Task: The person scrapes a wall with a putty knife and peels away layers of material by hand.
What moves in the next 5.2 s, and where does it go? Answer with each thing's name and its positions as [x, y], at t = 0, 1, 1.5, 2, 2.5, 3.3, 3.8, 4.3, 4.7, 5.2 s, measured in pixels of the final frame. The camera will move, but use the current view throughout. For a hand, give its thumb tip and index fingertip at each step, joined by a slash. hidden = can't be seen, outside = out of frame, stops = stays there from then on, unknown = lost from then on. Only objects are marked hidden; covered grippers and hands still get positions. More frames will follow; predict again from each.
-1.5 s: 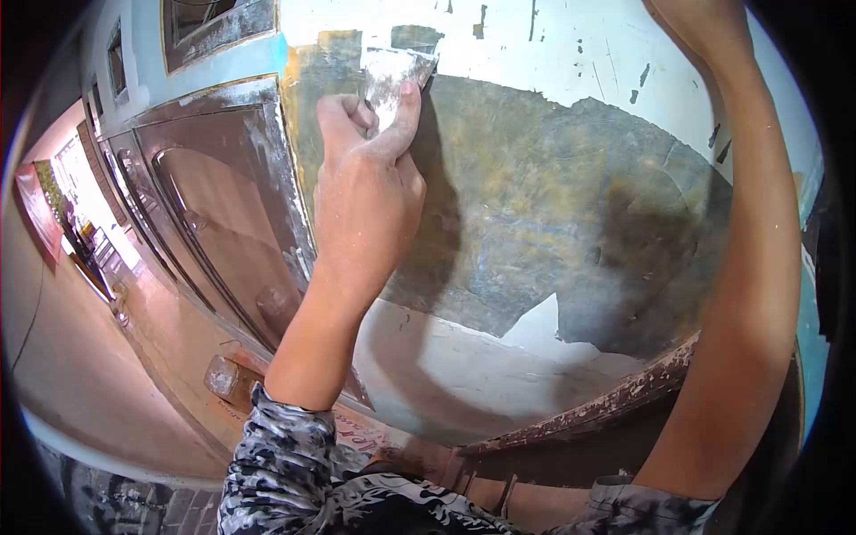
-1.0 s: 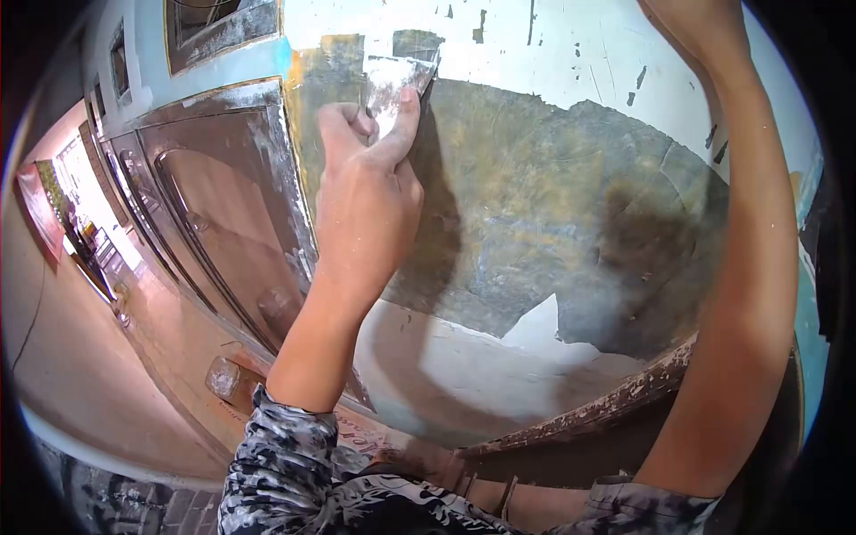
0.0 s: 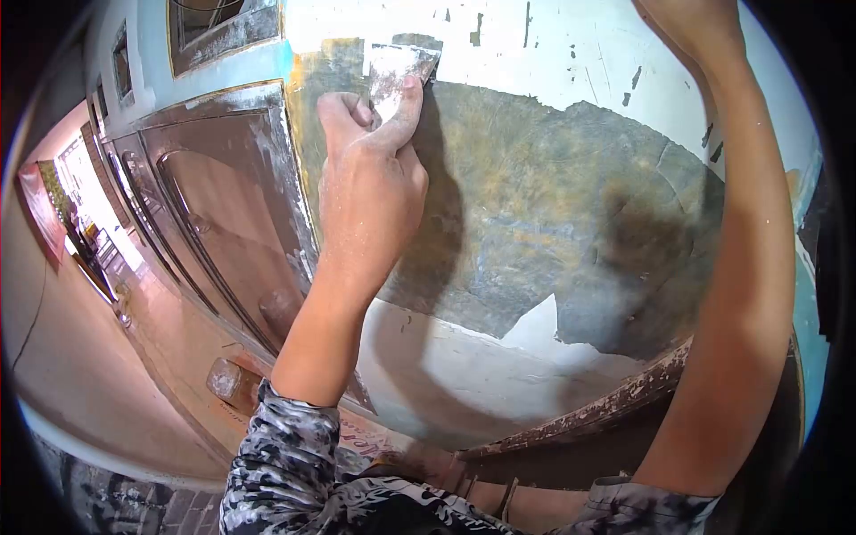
putty knife with yellow handle: [393, 86] [393, 81] [385, 73] [371, 68] [366, 69] [396, 120] [397, 112] [399, 105] [398, 100] [399, 79]
left hand: [395, 137]/[417, 85] [398, 130]/[418, 82] [390, 119]/[406, 70] [376, 110]/[393, 62] [377, 108]/[390, 65] [408, 165]/[424, 118] [408, 170]/[424, 116] [406, 157]/[425, 105] [402, 151]/[422, 98] [404, 132]/[421, 81]

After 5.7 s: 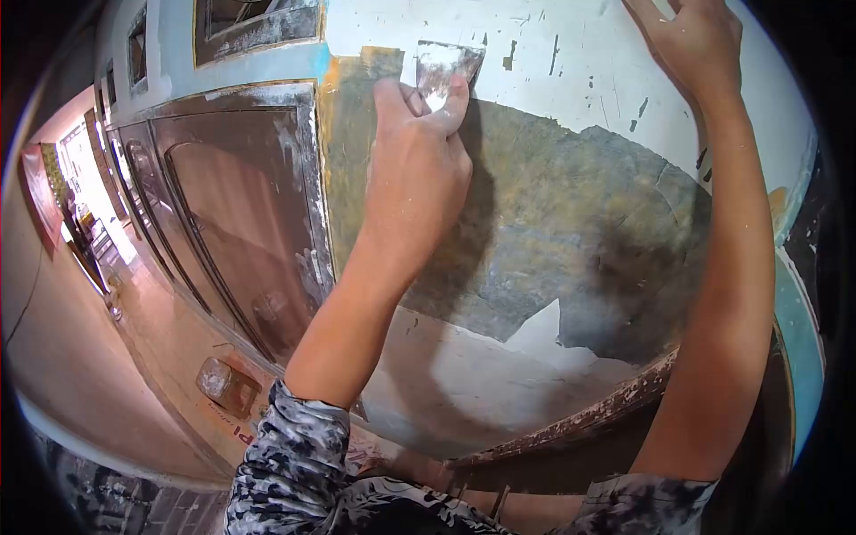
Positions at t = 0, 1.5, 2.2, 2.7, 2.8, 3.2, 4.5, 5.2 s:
putty knife with yellow handle: [439, 83] [428, 131] [432, 123] [440, 97] [441, 95] [435, 110] [444, 93] [436, 119]
left hand: [444, 122]/[464, 88] [429, 177]/[452, 135] [439, 172]/[457, 127] [448, 142]/[465, 104] [449, 139]/[468, 101] [440, 153]/[464, 112] [449, 142]/[466, 100] [441, 168]/[461, 123]

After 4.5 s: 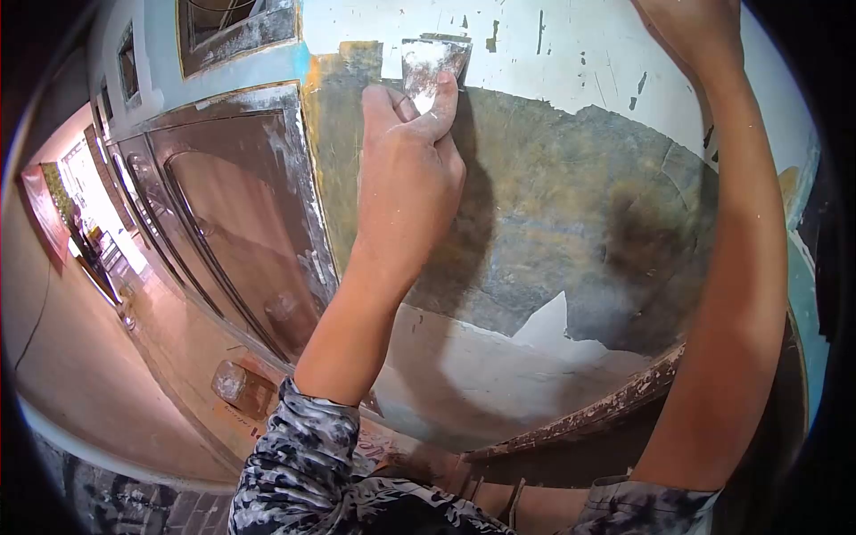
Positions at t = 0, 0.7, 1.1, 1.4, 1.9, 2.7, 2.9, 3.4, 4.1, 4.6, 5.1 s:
putty knife with yellow handle: [425, 82] [420, 110] [423, 123] [422, 105] [425, 83] [424, 125] [424, 121] [427, 89] [425, 94] [428, 102] [430, 74]
left hand: [435, 132]/[450, 86] [429, 161]/[446, 111] [428, 172]/[449, 126] [429, 159]/[450, 108] [432, 129]/[456, 86] [430, 180]/[450, 126] [431, 177]/[452, 120] [432, 143]/[454, 92] [432, 150]/[452, 100] [433, 159]/[455, 102] [435, 126]/[457, 80]

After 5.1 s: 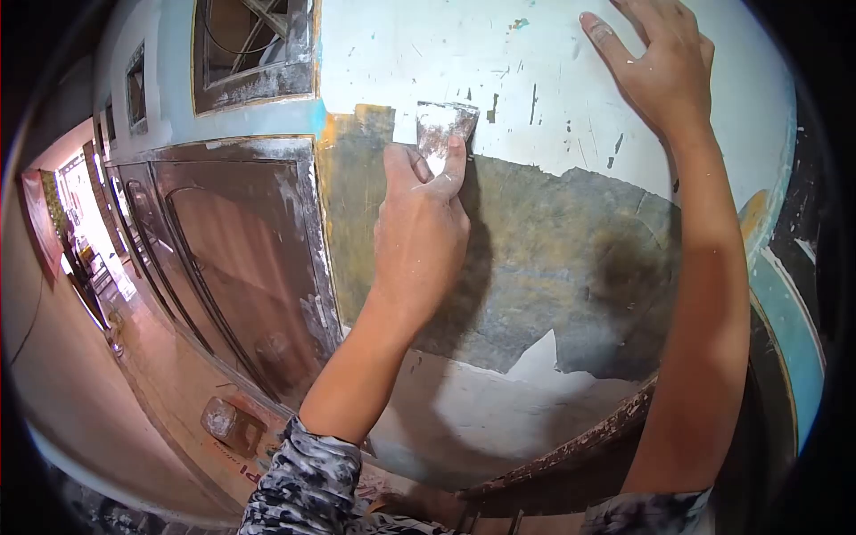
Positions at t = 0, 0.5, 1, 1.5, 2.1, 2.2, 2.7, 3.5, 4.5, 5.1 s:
putty knife with yellow handle: [437, 140] [416, 135] [452, 121] [596, 213] [572, 235] [573, 234] [595, 217] [600, 204] [594, 201] [582, 198]
left hand: [441, 188]/[460, 146] [431, 185]/[419, 129] [439, 105]/[439, 98] [427, 153]/[424, 105] [411, 182]/[413, 117] [408, 184]/[408, 120] [403, 183]/[403, 121] [405, 177]/[404, 122] [408, 175]/[407, 123] [400, 179]/[399, 120]
right hand: [595, 27]/outside [595, 32]/outside [515, 162]/[523, 100] [591, 248]/[593, 205] [576, 265]/[570, 219] [577, 260]/[572, 211] [610, 237]/[598, 189] [617, 222]/[602, 176] [607, 217]/[594, 173] [595, 216]/[595, 187]

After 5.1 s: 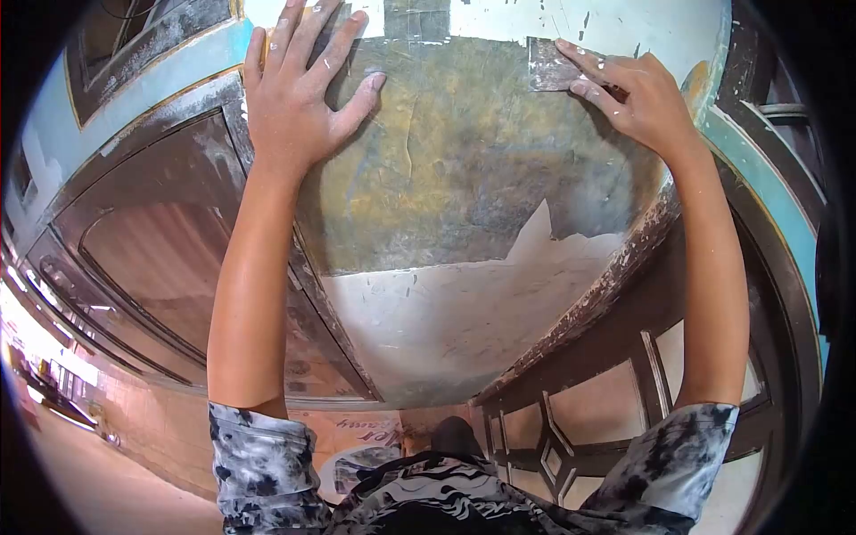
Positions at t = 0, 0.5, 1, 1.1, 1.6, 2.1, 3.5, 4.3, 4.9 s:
putty knife with yellow handle: [559, 70] [553, 67] [538, 64] [529, 61] [517, 59] [510, 57] [396, 112] [217, 79] [233, 74]
left hand: [364, 80]/[358, 15] [373, 74]/[374, 19] [374, 74]/[374, 17] [374, 73]/[374, 16] [364, 78]/[357, 14] [365, 79]/[356, 16] [414, 119]/[375, 76] [232, 90]/[214, 56] [256, 98]/[260, 47]
right hand: [578, 83]/[569, 59] [571, 81]/[587, 76] [558, 77]/[546, 48] [556, 76]/[529, 36] [543, 75]/[521, 40] [539, 73]/[528, 48] [410, 123]/[391, 143] outside outside

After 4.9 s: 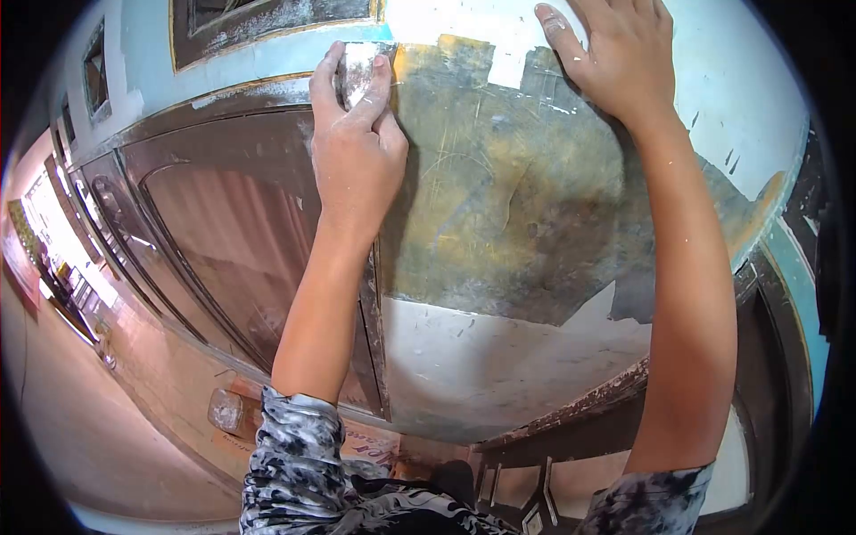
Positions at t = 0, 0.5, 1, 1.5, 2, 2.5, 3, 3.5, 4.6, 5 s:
putty knife with yellow handle: [360, 76] [358, 73] [354, 66] [352, 59] [349, 52] [348, 41] [347, 30] [348, 23] outside outside
left hand: [377, 108]/[394, 59] [372, 103]/[387, 56] [370, 90]/[384, 51] [364, 85]/[381, 45] [362, 75]/[381, 33] [361, 63]/[381, 25] [357, 57]/[379, 16] [365, 46]/[382, 8] outside outside

